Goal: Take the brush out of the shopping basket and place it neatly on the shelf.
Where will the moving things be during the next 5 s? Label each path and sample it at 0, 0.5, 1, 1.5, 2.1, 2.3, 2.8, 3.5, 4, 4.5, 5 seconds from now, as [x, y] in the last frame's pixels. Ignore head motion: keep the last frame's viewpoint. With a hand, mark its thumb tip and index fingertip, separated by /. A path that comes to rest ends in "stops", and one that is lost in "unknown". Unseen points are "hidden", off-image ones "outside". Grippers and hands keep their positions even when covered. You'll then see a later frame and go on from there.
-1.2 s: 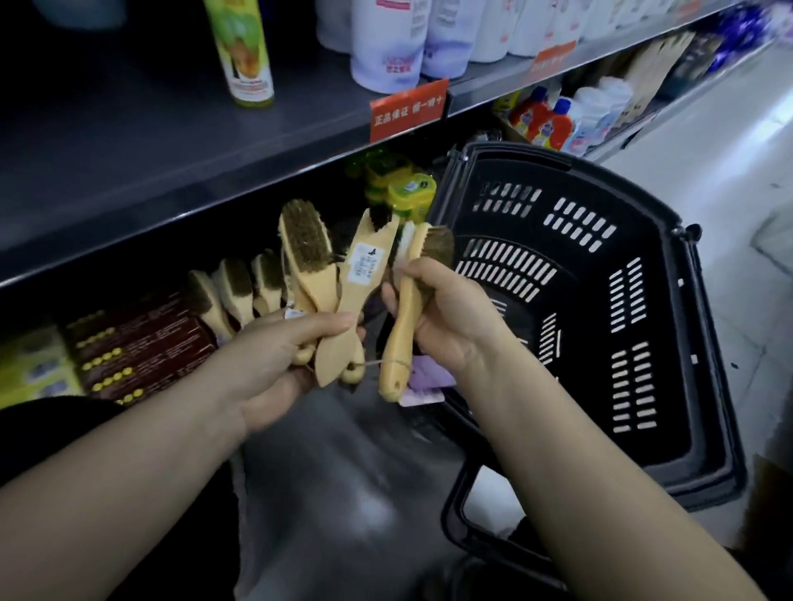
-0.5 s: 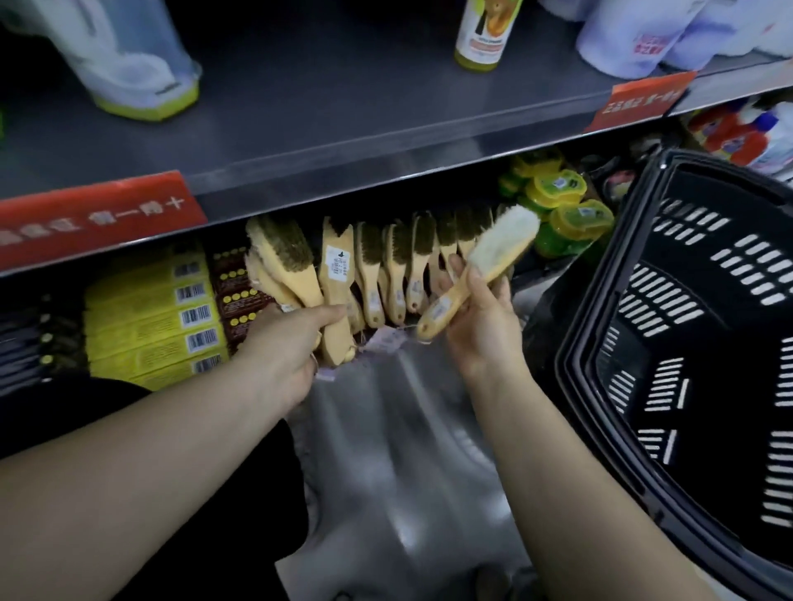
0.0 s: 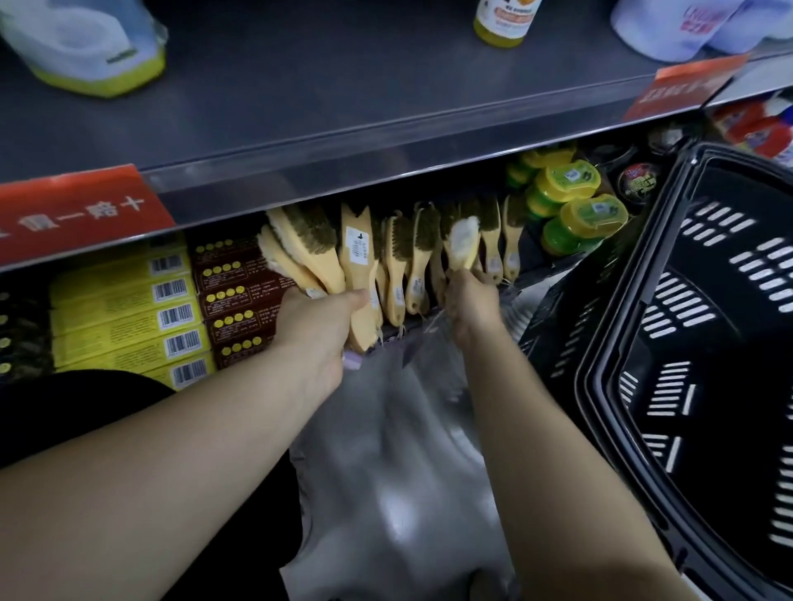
wooden brush with white fluffy pad: [461, 258] [442, 236] stops
wooden brush with white label and black tuft: [359, 273] [383, 265] [425, 252] [469, 225] [474, 228] [470, 236] stops
wooden brush with dark bristles: [320, 258] [353, 251] [396, 240] [401, 245] [419, 242] [436, 244] [512, 236] [488, 239] stops
wooden brush with dark bristles: [292, 268] [329, 258] [376, 246] [379, 246] [394, 241] [411, 248] [441, 239] [445, 238] [524, 231] [508, 236] [506, 241]
left hand: [368, 289]/[344, 280] [393, 280]/[378, 272] [434, 263]/[422, 263] [418, 275]/[416, 259] [433, 276]/[423, 262] [453, 276]/[439, 267] [441, 263]/[459, 257] [454, 277]/[454, 247] [450, 268]/[464, 254] [437, 293]/[457, 279] [394, 359]/[393, 342]
right hand: [456, 275]/[453, 264] [443, 258]/[444, 252] [430, 255]/[424, 263] [477, 243]/[477, 235] [472, 234]/[465, 237] [444, 242]/[435, 250] [508, 256]/[507, 244] [492, 237]/[472, 241] [514, 253]/[511, 249] [507, 256]/[505, 247] [395, 323]/[385, 311]

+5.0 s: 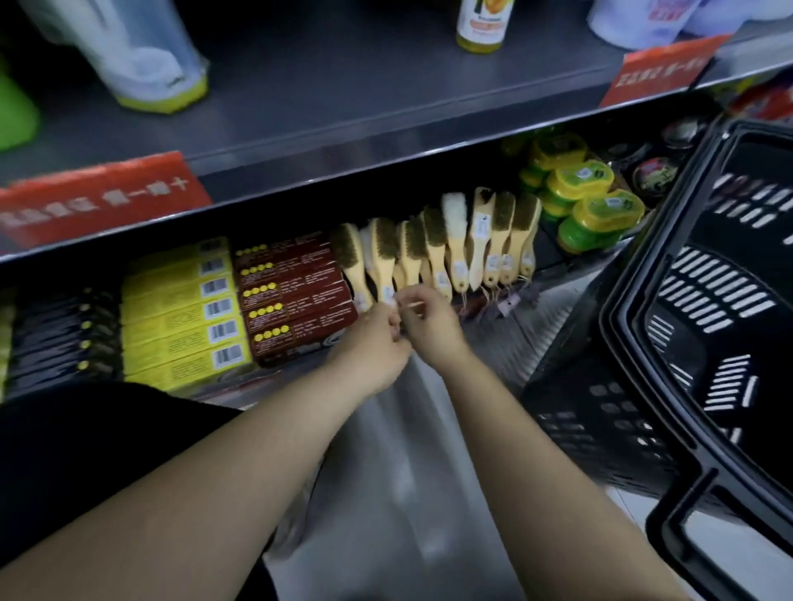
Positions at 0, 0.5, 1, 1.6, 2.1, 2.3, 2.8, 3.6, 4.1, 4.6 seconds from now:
left hand: [401, 337]/[401, 324] [305, 339]/[274, 280] [261, 350]/[247, 298] [157, 399]/[167, 349] [87, 418]/[15, 335] [90, 417]/[8, 324] [77, 413]/[17, 331] outside outside outside
right hand: [406, 311]/[397, 301] [333, 316]/[332, 292] [301, 324]/[316, 283] [207, 383]/[193, 339] [75, 357]/[118, 310] [58, 341]/[88, 298] [60, 323]/[79, 289] outside outside outside

